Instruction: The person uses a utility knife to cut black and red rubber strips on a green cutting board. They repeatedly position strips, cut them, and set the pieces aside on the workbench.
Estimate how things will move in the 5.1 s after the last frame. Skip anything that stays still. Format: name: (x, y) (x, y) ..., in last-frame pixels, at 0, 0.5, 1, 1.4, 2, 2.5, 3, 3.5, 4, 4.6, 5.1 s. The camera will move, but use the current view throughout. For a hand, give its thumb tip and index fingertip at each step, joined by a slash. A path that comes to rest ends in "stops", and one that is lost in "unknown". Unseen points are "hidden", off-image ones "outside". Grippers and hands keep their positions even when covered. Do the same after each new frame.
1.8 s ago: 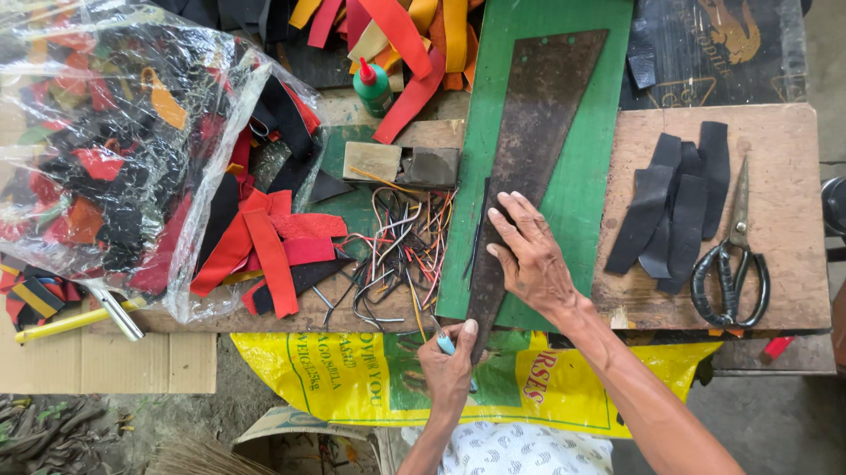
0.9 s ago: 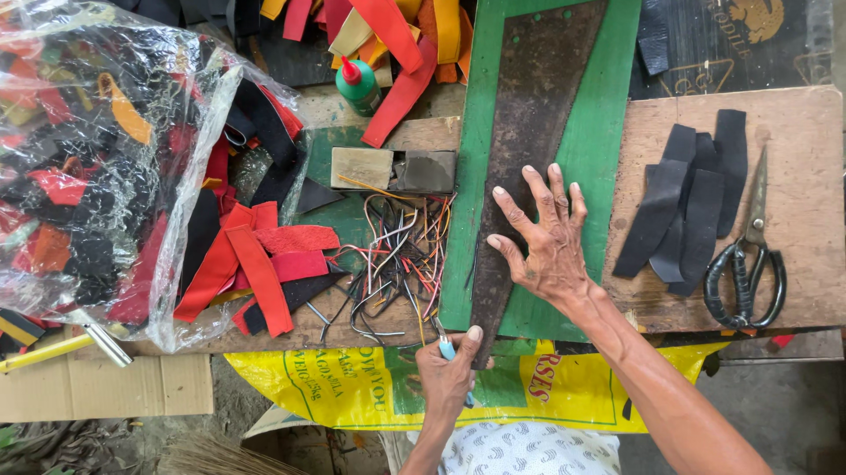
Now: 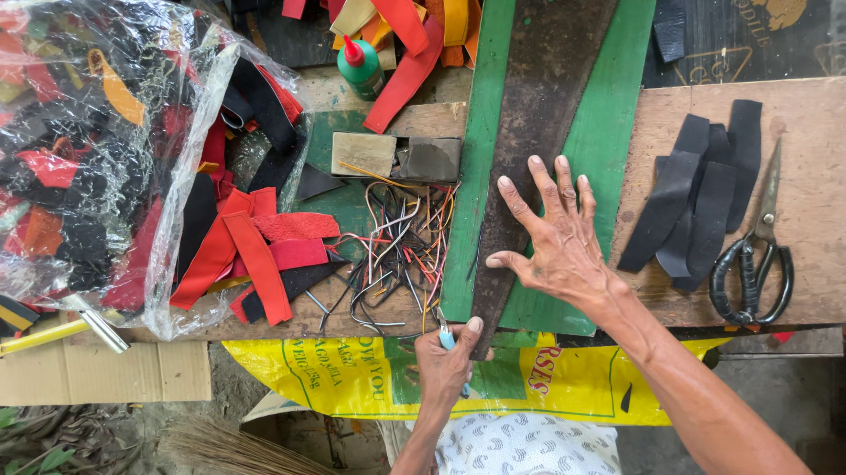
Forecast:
light blue utility knife: (447, 338) (454, 282) (370, 269) (401, 258) (433, 238) (418, 216) (440, 226) (431, 204) (423, 188) (472, 218) (487, 203)
left hand: (474, 320)/(482, 338) (468, 273)/(458, 262) (394, 257)/(359, 231) (401, 218)/(411, 207) (431, 223)/(440, 217) (423, 197)/(432, 219) (434, 197)/(442, 221) (430, 212)/(429, 216) (427, 204)/(425, 213) (471, 228)/(478, 211) (487, 211)/(492, 200)
right hand: (490, 265)/(501, 181) (490, 262)/(503, 180) (489, 258)/(502, 177) (490, 259)/(502, 178) (492, 258)/(502, 178) (491, 256)/(503, 176) (492, 256)/(505, 174) (492, 259)/(504, 179) (499, 263)/(515, 180) (496, 255)/(504, 178) (508, 258)/(502, 182)

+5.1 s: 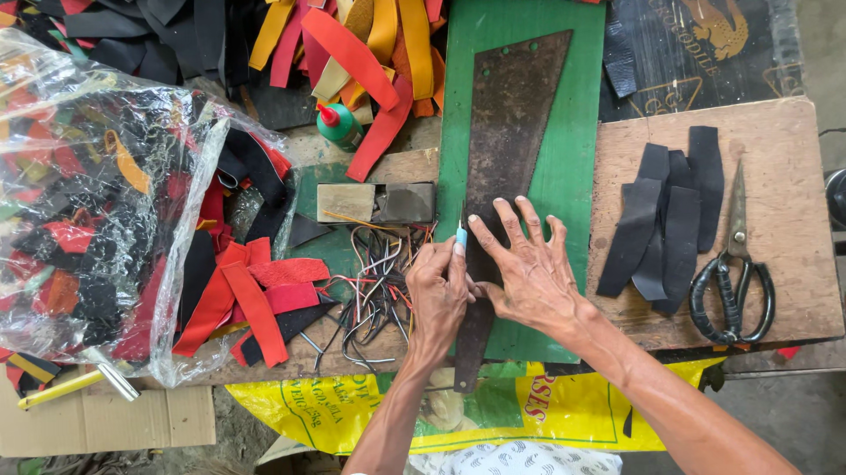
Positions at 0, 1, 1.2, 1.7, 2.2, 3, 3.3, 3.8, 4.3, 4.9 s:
light blue utility knife: (461, 240) (462, 249) (461, 259) (460, 290) (461, 292) (450, 302) (460, 244) (460, 243) (462, 245) (458, 274)
left hand: (461, 248)/(467, 237) (461, 257)/(462, 247) (460, 269)/(461, 260) (460, 300)/(461, 287) (461, 308)/(463, 297) (448, 316)/(451, 302) (459, 254)/(459, 241) (459, 251)/(460, 242) (460, 253)/(463, 247) (457, 286)/(459, 273)
right hand: (488, 290)/(474, 220) (485, 288)/(474, 220) (482, 289)/(474, 221) (477, 292)/(472, 222) (478, 303)/(473, 222) (475, 305)/(471, 225) (485, 301)/(472, 223) (487, 300)/(472, 222) (488, 300)/(472, 222) (477, 301)/(470, 221)

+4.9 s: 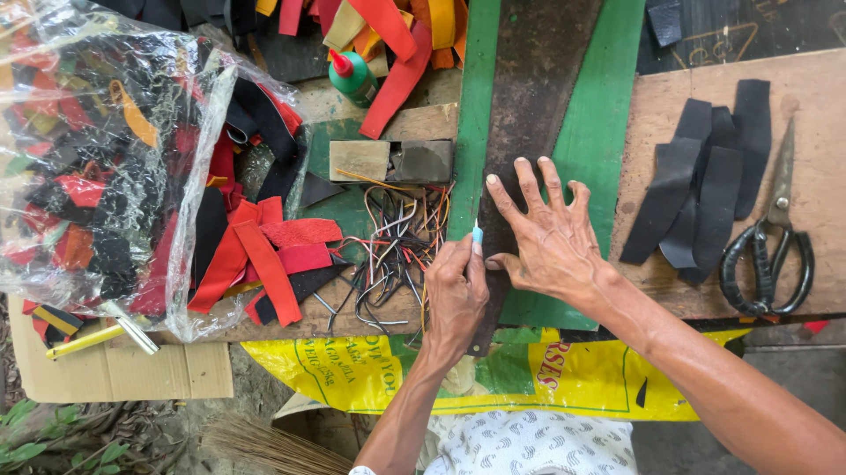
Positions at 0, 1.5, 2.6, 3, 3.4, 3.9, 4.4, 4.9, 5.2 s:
light blue utility knife: (477, 236) (428, 321) (482, 201) (481, 203) (480, 206) (476, 249) (468, 318) (452, 344) (358, 310)
rusty saw blade: (524, 135) (524, 135) (524, 135) (524, 135) (524, 135) (524, 135) (524, 135) (526, 146) (490, 144)
left hand: (475, 249)/(478, 235) (433, 332)/(435, 320) (481, 209)/(481, 199) (480, 212)/(482, 207) (480, 221)/(482, 220) (476, 256)/(478, 251) (465, 339)/(469, 318) (468, 343)/(449, 317) (381, 314)/(363, 293)
right hand: (496, 266)/(493, 179) (487, 272)/(494, 180) (505, 262)/(494, 178) (506, 261)/(494, 176) (507, 261)/(493, 178) (497, 262)/(494, 177) (493, 265)/(492, 180) (491, 263)/(505, 185) (498, 213)/(524, 169)

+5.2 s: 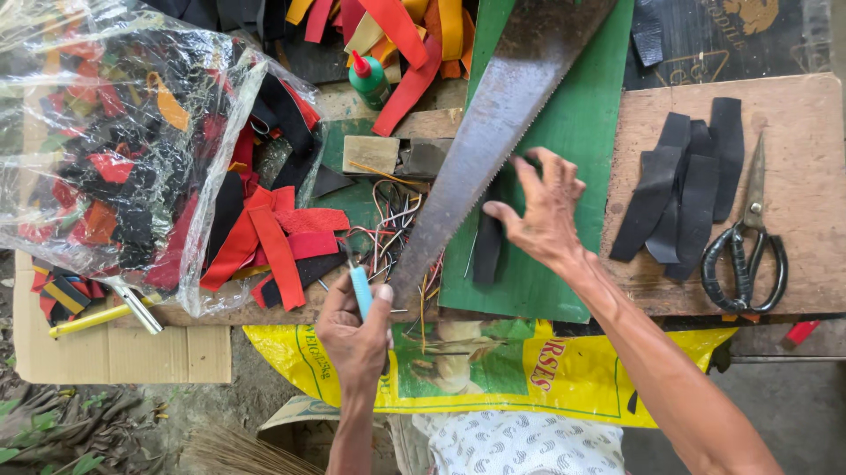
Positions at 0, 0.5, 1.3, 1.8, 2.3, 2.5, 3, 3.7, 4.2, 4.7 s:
light blue utility knife: (361, 290) (361, 285) (463, 246) (373, 252) (413, 272) (453, 262) (404, 259) (433, 297) (466, 283) (324, 285)
rusty saw blade: (489, 125) (492, 128) (510, 120) stops
black rubber strip: (488, 244) (532, 253) (532, 284) (536, 311) (538, 286) (536, 299) (549, 304) (549, 284) (542, 283) (496, 312)
thin black rubber offcut: (471, 255) (471, 255) (471, 255) (471, 255) (471, 255) (471, 255) (471, 255) (471, 255) (490, 272) (395, 256)
left hand: (383, 293)/(367, 275) (385, 282)/(369, 265) (498, 247)/(472, 222) (403, 243)/(388, 232) (442, 267)/(431, 254) (490, 265)/(473, 247) (447, 258)/(428, 255) (452, 290)/(448, 298) (472, 283)/(469, 259) (345, 267)/(341, 269)
right hand: (494, 209)/(517, 169) (497, 223)/(502, 186) (517, 258)/(523, 237) (519, 271)/(521, 242) (529, 252)/(529, 238) (520, 260)/(519, 249) (528, 270)/(528, 258) (549, 253)/(551, 239) (544, 259)/(547, 247) (498, 283)/(497, 273)

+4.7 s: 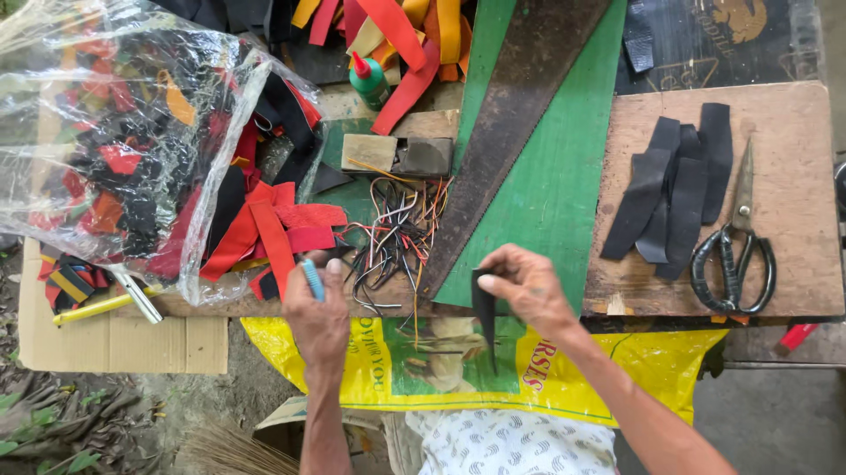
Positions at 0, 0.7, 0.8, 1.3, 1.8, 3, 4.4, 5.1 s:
light blue utility knife: (313, 280) (462, 296) (462, 295) (462, 295) (464, 293) (324, 277) (414, 256) (393, 288)
black rubber strip: (484, 310) (478, 313) (478, 312) (478, 311) (480, 310) (633, 213) stops
red rubber strip: (309, 239) (309, 239) (309, 239) (309, 239) (309, 239) (309, 239) (513, 263) (523, 226)
thin black rubber offcut: (406, 232) (308, 187) stops
left hand: (334, 262)/(331, 266) (461, 305)/(462, 295) (461, 303)/(463, 293) (460, 303)/(462, 291) (465, 305)/(465, 296) (330, 276)/(318, 270) (450, 255)/(445, 240) (423, 288)/(415, 284)
right hand: (484, 280)/(484, 270) (491, 288)/(479, 269) (495, 290)/(480, 268) (494, 291)/(479, 266) (495, 288)/(480, 265) (668, 179)/(692, 158) (556, 270)/(540, 259) (531, 275)/(532, 235)

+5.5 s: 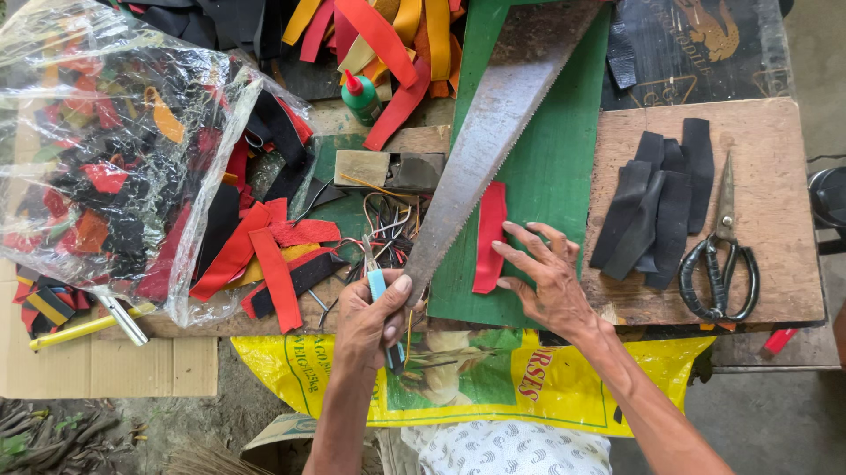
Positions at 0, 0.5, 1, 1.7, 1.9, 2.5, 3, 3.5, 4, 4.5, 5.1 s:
light blue utility knife: (378, 288) (382, 293) (416, 320) (436, 357) (434, 360) (451, 354) (453, 345) stops
rusty saw blade: (493, 125) (488, 134) (502, 142) (503, 152) (509, 156) (518, 169) (520, 160) stops
red rubber strip: (490, 237) (487, 237) (490, 262) (487, 249) (486, 245) (482, 232) (482, 232) (482, 232) hidden hidden hidden
left hand: (401, 281)/(407, 279) (406, 286)/(410, 285) (436, 313)/(442, 311) (454, 348)/(460, 351) (455, 351)/(460, 352) (474, 341)/(478, 342) (476, 334)/(481, 334) stops
right hand: (503, 286)/(496, 250) (471, 275)/(479, 229) (476, 282)/(493, 237) (488, 295)/(486, 258) (493, 295)/(487, 269) (503, 256)/(509, 219) (494, 235)/(498, 194) (494, 234)/(498, 193) (494, 233)/(498, 193) (494, 233)/(496, 193) (485, 264)/(495, 194)

